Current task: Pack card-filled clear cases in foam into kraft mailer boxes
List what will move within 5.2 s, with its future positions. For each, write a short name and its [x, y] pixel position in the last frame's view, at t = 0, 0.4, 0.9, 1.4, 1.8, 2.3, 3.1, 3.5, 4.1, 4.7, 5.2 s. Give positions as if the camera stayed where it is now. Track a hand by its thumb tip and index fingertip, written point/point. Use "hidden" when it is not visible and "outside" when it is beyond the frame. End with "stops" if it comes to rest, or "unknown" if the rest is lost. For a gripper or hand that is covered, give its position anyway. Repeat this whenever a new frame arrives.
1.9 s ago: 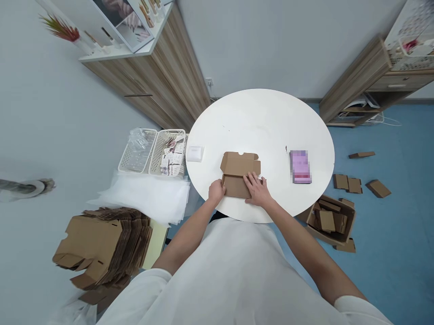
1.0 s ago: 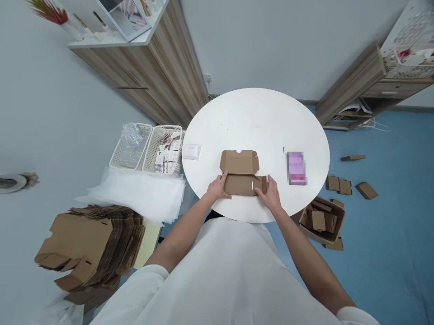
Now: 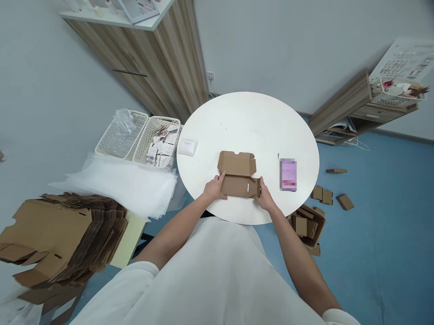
kraft mailer box: [238, 175] [237, 175] [239, 175] [240, 175] [242, 170] [243, 168] stops
white foam-wrapped case: [187, 146] [187, 146] [187, 146] [187, 146] [187, 146] [187, 146] [187, 146] [191, 150] [211, 159] [242, 177] [240, 178]
left hand: [228, 200]/[225, 172] [230, 201]/[226, 172] [224, 188]/[220, 176] [224, 186]/[222, 182] [226, 180]/[228, 177] [225, 179]/[225, 177] [188, 154]/[180, 149] [187, 153]/[185, 149] [202, 161]/[201, 158] [237, 184]/[236, 176] [236, 184]/[237, 178]

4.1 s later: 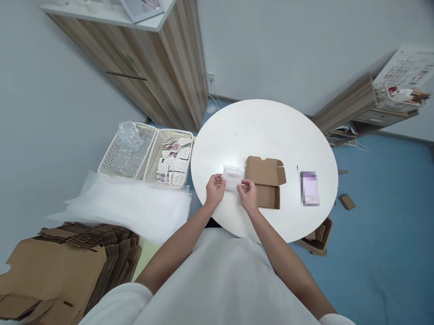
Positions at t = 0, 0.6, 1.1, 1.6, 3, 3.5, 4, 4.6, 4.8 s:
kraft mailer box: [265, 183] [265, 183] [265, 183] [265, 183] [265, 195] [262, 201] [256, 200] [249, 201] [251, 204]
white foam-wrapped case: [233, 178] [265, 195] [263, 195] [262, 196] [262, 196] hidden hidden hidden hidden
left hand: [225, 181]/[223, 176] [261, 202]/[259, 193] [259, 203]/[260, 196] [247, 171]/[246, 175] [242, 176]/[250, 181] [253, 199]/[245, 189] [243, 202]/[239, 192] [233, 213]/[238, 199] [235, 217]/[240, 199]
right hand: [240, 186]/[242, 182] [273, 203]/[270, 198] [272, 204]/[267, 197] unknown

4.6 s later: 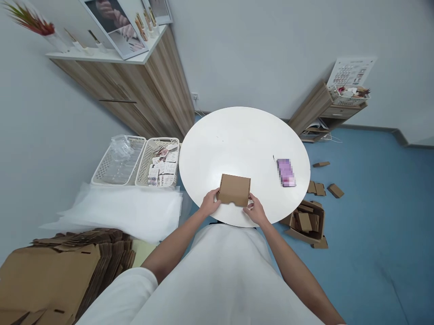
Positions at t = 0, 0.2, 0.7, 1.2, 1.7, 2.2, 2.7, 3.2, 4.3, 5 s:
kraft mailer box: [234, 190] [235, 191] [237, 192] [237, 192] [236, 192] [242, 189] [245, 196] [243, 198] [320, 224] [311, 222]
left hand: [220, 202]/[223, 189] [221, 203]/[223, 187] [223, 191]/[223, 189] [224, 185]/[221, 192] [222, 192]/[223, 184] [227, 195]/[228, 185] [233, 199]/[229, 190] [234, 195]/[231, 187] [355, 231]/[348, 214] [296, 208]/[288, 197]
right hand: [245, 209]/[249, 193] [247, 209]/[249, 193] [253, 189]/[250, 196] [253, 188]/[249, 194] [252, 197]/[251, 188] [256, 199]/[256, 189] [255, 202]/[261, 195] [256, 200]/[262, 190] [358, 247]/[370, 246] [318, 214]/[313, 207]

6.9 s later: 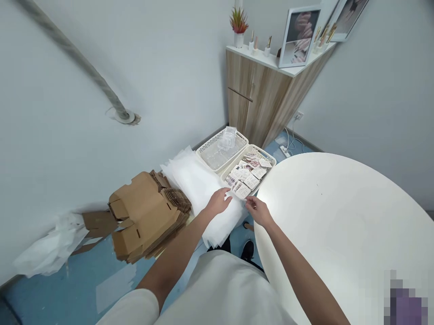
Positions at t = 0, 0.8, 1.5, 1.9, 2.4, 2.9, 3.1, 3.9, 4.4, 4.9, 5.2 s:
card of purple press-on nails: hidden [233, 183] [246, 188] [270, 211] [320, 269] [340, 288] [337, 288] [330, 296] [325, 290] [309, 259] [289, 236]
left hand: [231, 198]/[232, 190] [229, 182]/[232, 173] [243, 184]/[243, 186] [264, 206]/[264, 207] [316, 264]/[311, 262] [337, 303]/[328, 289] [332, 293]/[327, 285] [331, 289]/[325, 273] [314, 297]/[324, 273] [300, 265]/[307, 245] [281, 241]/[287, 226]
right hand: [248, 205]/[245, 199] [238, 184]/[237, 179] [256, 184]/[257, 183] [286, 217]/[282, 212] [347, 285]/[338, 271] [367, 319]/[361, 304] [353, 318]/[353, 302] [354, 319]/[347, 300] [345, 314]/[342, 289] [314, 279]/[322, 259] [294, 251]/[301, 234]

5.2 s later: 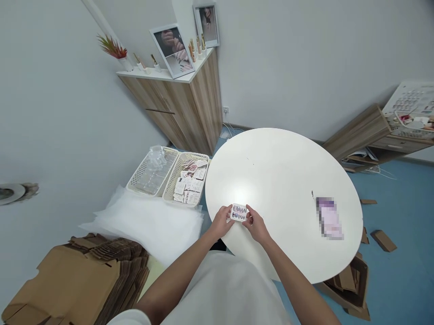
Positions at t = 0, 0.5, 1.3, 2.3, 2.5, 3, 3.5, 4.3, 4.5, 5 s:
card of purple press-on nails: [239, 213] [222, 202] [220, 195] stops
left hand: [233, 221]/[234, 206] [218, 210]/[218, 196] [216, 206]/[215, 192] [217, 215]/[213, 201] [221, 226]/[218, 214] [209, 248]/[205, 237] [170, 264]/[170, 248] [149, 208]/[149, 201] [143, 198]/[144, 191] [144, 197]/[145, 190]
right hand: [245, 223]/[246, 206] [227, 210]/[228, 195] [221, 204]/[227, 192] [236, 218]/[237, 210] [240, 226]/[240, 219] [225, 238]/[224, 234] [178, 246]/[181, 239] [161, 203]/[162, 200] [155, 195]/[154, 191] [155, 195]/[156, 193]

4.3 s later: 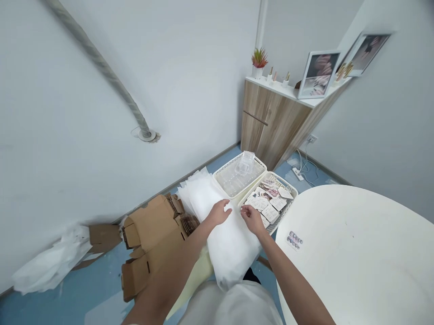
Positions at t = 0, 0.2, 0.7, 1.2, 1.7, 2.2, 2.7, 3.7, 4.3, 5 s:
clear plastic case: hidden hidden [228, 188] [233, 188] [260, 250] outside outside outside stops
left hand: [230, 210]/[230, 201] [225, 194]/[226, 188] [223, 192]/[224, 185] [230, 192]/[226, 182] [250, 246]/[249, 237] outside/[306, 313] outside outside outside outside
right hand: [242, 213]/[241, 208] [237, 199]/[235, 194] [231, 195]/[231, 193] [242, 192]/[242, 188] [277, 262]/[271, 252] outside outside outside outside outside

